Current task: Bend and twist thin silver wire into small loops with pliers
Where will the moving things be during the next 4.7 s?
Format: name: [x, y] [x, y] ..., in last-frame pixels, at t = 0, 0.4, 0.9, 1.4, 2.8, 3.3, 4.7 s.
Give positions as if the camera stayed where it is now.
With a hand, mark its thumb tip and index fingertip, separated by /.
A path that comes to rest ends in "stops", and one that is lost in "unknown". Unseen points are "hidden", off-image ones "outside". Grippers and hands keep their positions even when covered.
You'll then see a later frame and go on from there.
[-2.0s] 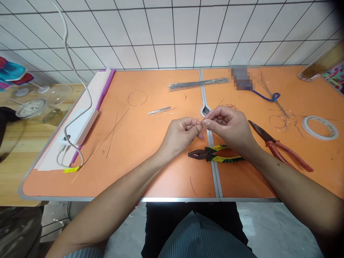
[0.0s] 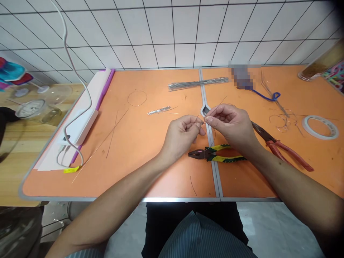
thin curved silver wire: [204, 123] [202, 122] [197, 124] [198, 123] [196, 124] [196, 124] [198, 121]
left hand: [203, 124]/[203, 126] [201, 122]/[201, 127] [199, 120]/[199, 124] [199, 122]/[198, 123] [198, 123]/[197, 123] stops
right hand: [202, 118]/[208, 119] [202, 121]/[205, 122] [203, 127]/[199, 132] [202, 131]/[197, 134] [203, 133]/[200, 134] [205, 131]/[199, 135] [206, 124]/[200, 128]

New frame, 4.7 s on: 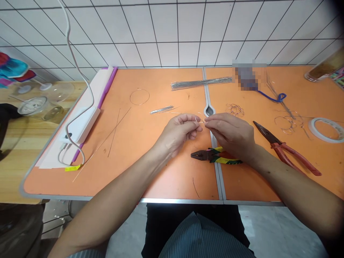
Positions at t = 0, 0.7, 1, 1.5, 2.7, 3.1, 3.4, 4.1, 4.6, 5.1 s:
left hand: [200, 123]/[200, 122] [201, 123]/[201, 126] [200, 123]/[200, 126] [198, 122]/[198, 125] [202, 126]/[199, 130] [202, 128]/[200, 130] [200, 129]/[199, 128] [200, 130]/[200, 128] [200, 131]/[201, 131] [203, 125]/[201, 124]
right hand: [210, 125]/[204, 128] [211, 127]/[205, 131] [209, 129]/[204, 132] [208, 130]/[203, 132] [209, 133]/[203, 137] [208, 134]/[203, 138] [208, 135]/[202, 139] [209, 133]/[203, 138] [212, 128]/[208, 134] [212, 125]/[208, 132]

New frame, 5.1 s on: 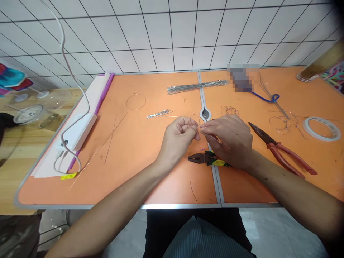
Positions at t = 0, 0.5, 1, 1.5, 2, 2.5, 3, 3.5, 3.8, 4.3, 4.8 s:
left hand: [198, 128]/[196, 127] [199, 129]/[198, 128] [199, 132]/[198, 130] [200, 132]/[199, 134] [206, 129]/[200, 127] [202, 122]/[200, 129] [201, 121]/[201, 130] [201, 121]/[200, 130] [200, 120]/[199, 128] [200, 120]/[197, 129] [200, 123]/[197, 131]
right hand: [207, 128]/[203, 135] [206, 129]/[203, 135] [206, 130]/[203, 135] [211, 125]/[209, 134] [210, 123]/[208, 131] [208, 124]/[207, 128] [207, 124]/[207, 126] [206, 125]/[206, 128] [206, 126]/[202, 129] [205, 125]/[205, 127] [204, 124]/[206, 125]

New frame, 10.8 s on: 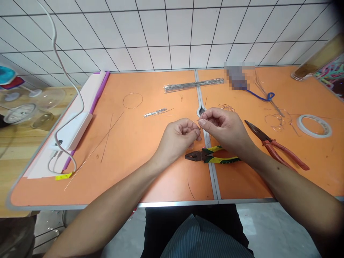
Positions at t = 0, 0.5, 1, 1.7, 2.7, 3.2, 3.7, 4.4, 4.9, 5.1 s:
left hand: [202, 131]/[199, 133] [201, 130]/[200, 134] [201, 128]/[199, 133] [199, 126]/[197, 133] [198, 123]/[201, 130] [195, 123]/[201, 129] [195, 122]/[199, 126] [197, 122]/[197, 128] [197, 121]/[196, 123] [194, 119]/[190, 112]
right hand: [199, 122]/[201, 125] [202, 121]/[203, 125] [201, 121]/[203, 125] [202, 123]/[203, 128] [203, 120]/[205, 123] [197, 126]/[200, 126] [200, 125]/[201, 126] [200, 120]/[200, 120] [200, 118]/[201, 120] [203, 113]/[206, 116]

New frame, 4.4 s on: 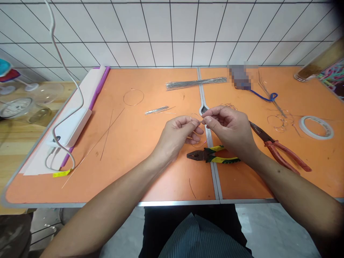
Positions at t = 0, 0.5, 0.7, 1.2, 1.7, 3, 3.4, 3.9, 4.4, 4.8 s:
thin curved silver wire: [201, 122] [201, 120] [203, 118] [206, 118] [205, 119] [198, 127] [199, 127] [196, 126] [192, 123] [194, 117]
left hand: [200, 121]/[200, 127] [200, 120]/[200, 122] [197, 117]/[194, 111] [193, 122]/[192, 124] [186, 121]/[191, 118] [181, 114]/[184, 115] [191, 118]/[192, 119] [190, 120]/[190, 115] [192, 114]/[186, 115] [189, 113]/[187, 117]
right hand: [204, 119]/[203, 119] [204, 117]/[205, 119] [207, 111]/[211, 115] [210, 108]/[215, 111] [211, 111]/[210, 114] [198, 123]/[201, 127] [202, 122]/[205, 125] [198, 124]/[203, 128] [196, 125]/[201, 127] [198, 120]/[200, 121]

